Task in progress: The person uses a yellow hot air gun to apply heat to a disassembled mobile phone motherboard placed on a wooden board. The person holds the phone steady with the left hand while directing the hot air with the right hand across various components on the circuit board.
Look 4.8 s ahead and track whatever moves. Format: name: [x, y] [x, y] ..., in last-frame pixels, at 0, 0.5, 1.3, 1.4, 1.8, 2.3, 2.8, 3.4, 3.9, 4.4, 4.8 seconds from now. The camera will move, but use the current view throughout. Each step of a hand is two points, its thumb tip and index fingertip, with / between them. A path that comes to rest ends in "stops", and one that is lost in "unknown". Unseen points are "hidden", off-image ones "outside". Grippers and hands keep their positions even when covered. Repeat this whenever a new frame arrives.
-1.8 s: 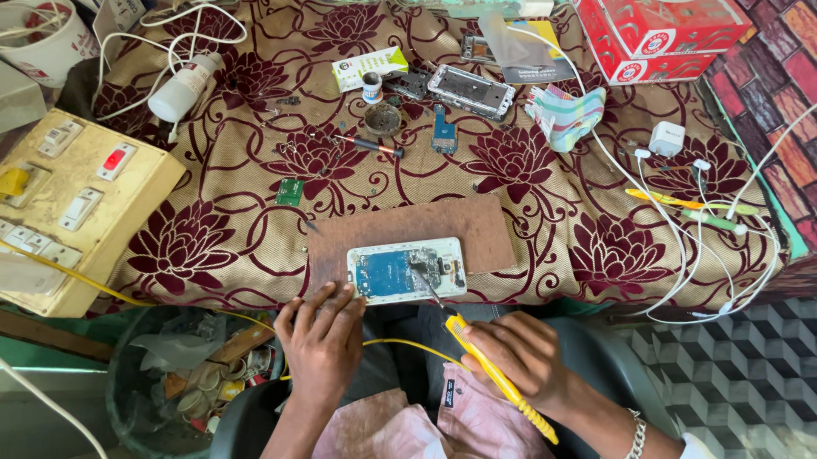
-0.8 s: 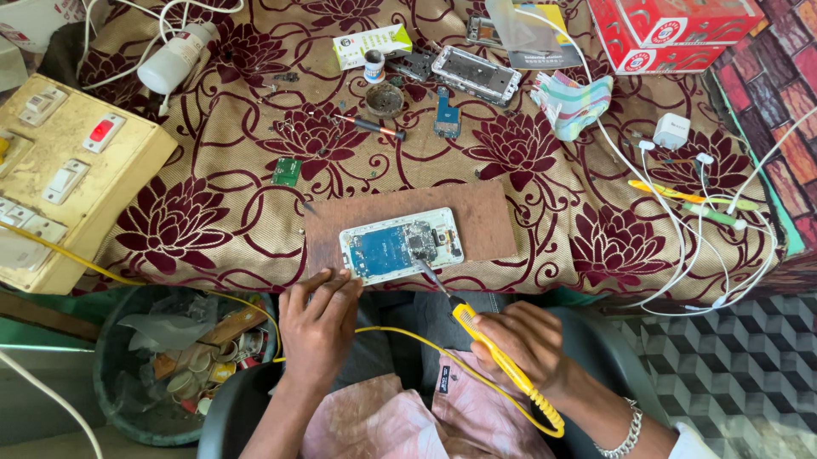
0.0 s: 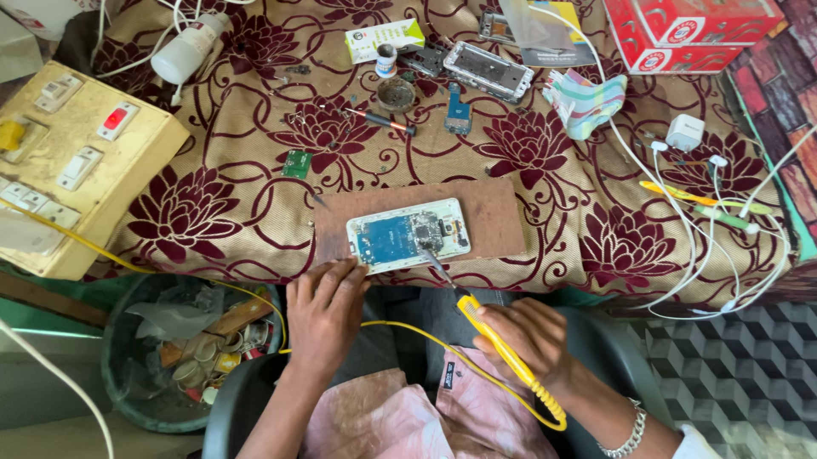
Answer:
yellow soldering iron: [490, 333] [487, 334] [500, 328] [507, 306] [535, 239] [543, 231] [540, 240] [523, 278] [527, 278] [508, 302] [535, 267]
left hand: [364, 286]/[361, 266] [365, 286]/[360, 260] [363, 290]/[373, 265] [365, 287]/[372, 263] [368, 288]/[375, 262] stops
right hand: [475, 336]/[486, 312] [473, 337]/[481, 314] [488, 333]/[491, 308] [503, 313]/[498, 288] [539, 229]/[518, 231] [546, 217]/[527, 227] [542, 227]/[525, 232] [510, 263]/[507, 258] [513, 269]/[508, 263] [495, 290]/[497, 279] [527, 255]/[520, 252]

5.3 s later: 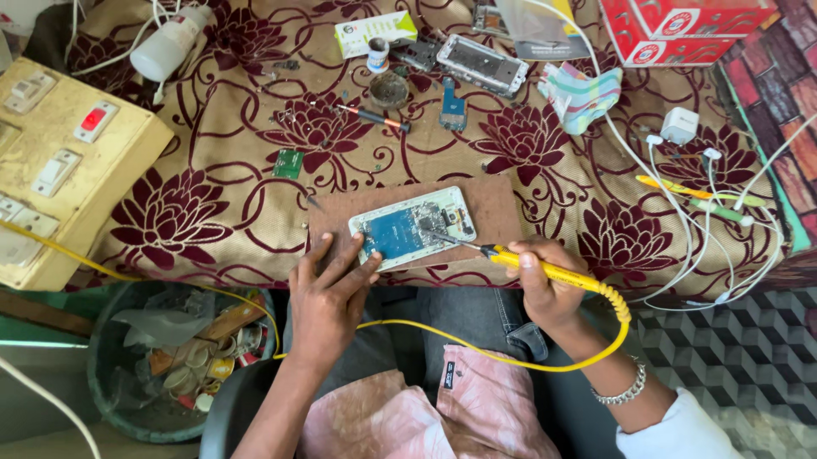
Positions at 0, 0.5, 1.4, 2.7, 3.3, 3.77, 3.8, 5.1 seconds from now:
yellow soldering iron: [536, 268] [517, 289] [511, 294] [512, 293] [510, 296] [507, 298] [505, 298] [527, 232]
right hand: [526, 253]/[518, 248] [502, 274]/[500, 264] [498, 291]/[502, 275] [495, 294]/[503, 269] [492, 296]/[499, 270] [489, 299]/[494, 277] [489, 298]/[493, 277] [537, 227]/[512, 223]

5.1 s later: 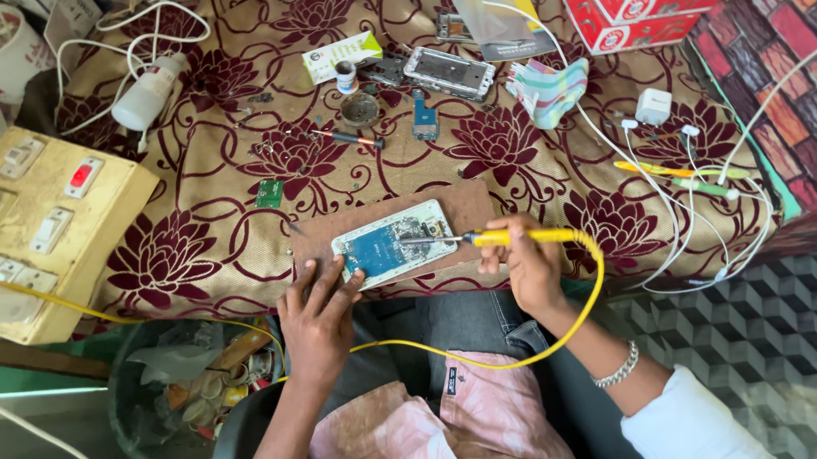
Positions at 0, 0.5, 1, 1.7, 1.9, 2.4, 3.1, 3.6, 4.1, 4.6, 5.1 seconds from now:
yellow soldering iron: [511, 237] [524, 232] [510, 233] [502, 248] [494, 262] [472, 322] [468, 315] [467, 316] [466, 312] [463, 314] [458, 321]
right hand: [519, 231]/[496, 230] [536, 220]/[506, 225] [510, 223]/[492, 229] [490, 242]/[476, 243] [481, 258]/[472, 255] [455, 315]/[458, 300] [445, 314]/[454, 291] [444, 315]/[449, 293] [447, 312]/[450, 290] [442, 315]/[446, 296] [441, 319]/[443, 299]

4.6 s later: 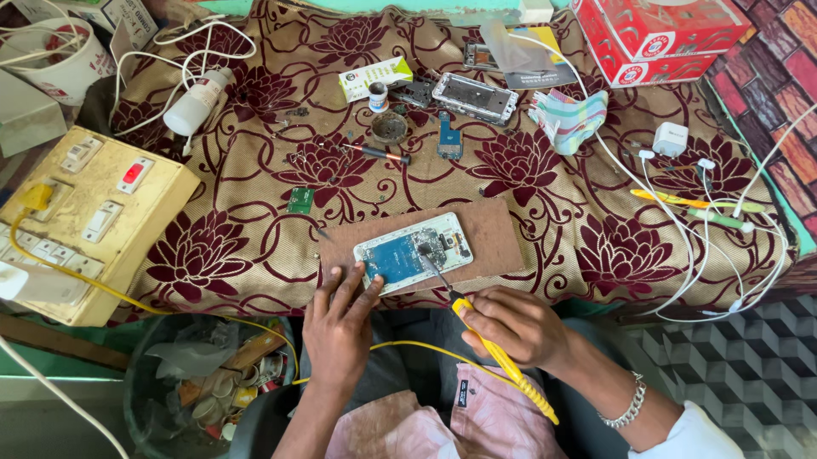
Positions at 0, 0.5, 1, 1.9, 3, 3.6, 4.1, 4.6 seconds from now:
yellow soldering iron: [481, 333] [477, 339] [474, 348] [475, 353] [485, 348] [503, 332] [539, 257] [546, 244]
right hand: [461, 333]/[466, 313] [459, 336]/[462, 317] [455, 348]/[462, 328] [458, 352]/[467, 332] [465, 344]/[475, 326] [479, 323]/[487, 308] [541, 246]/[524, 248] [552, 232]/[529, 234]

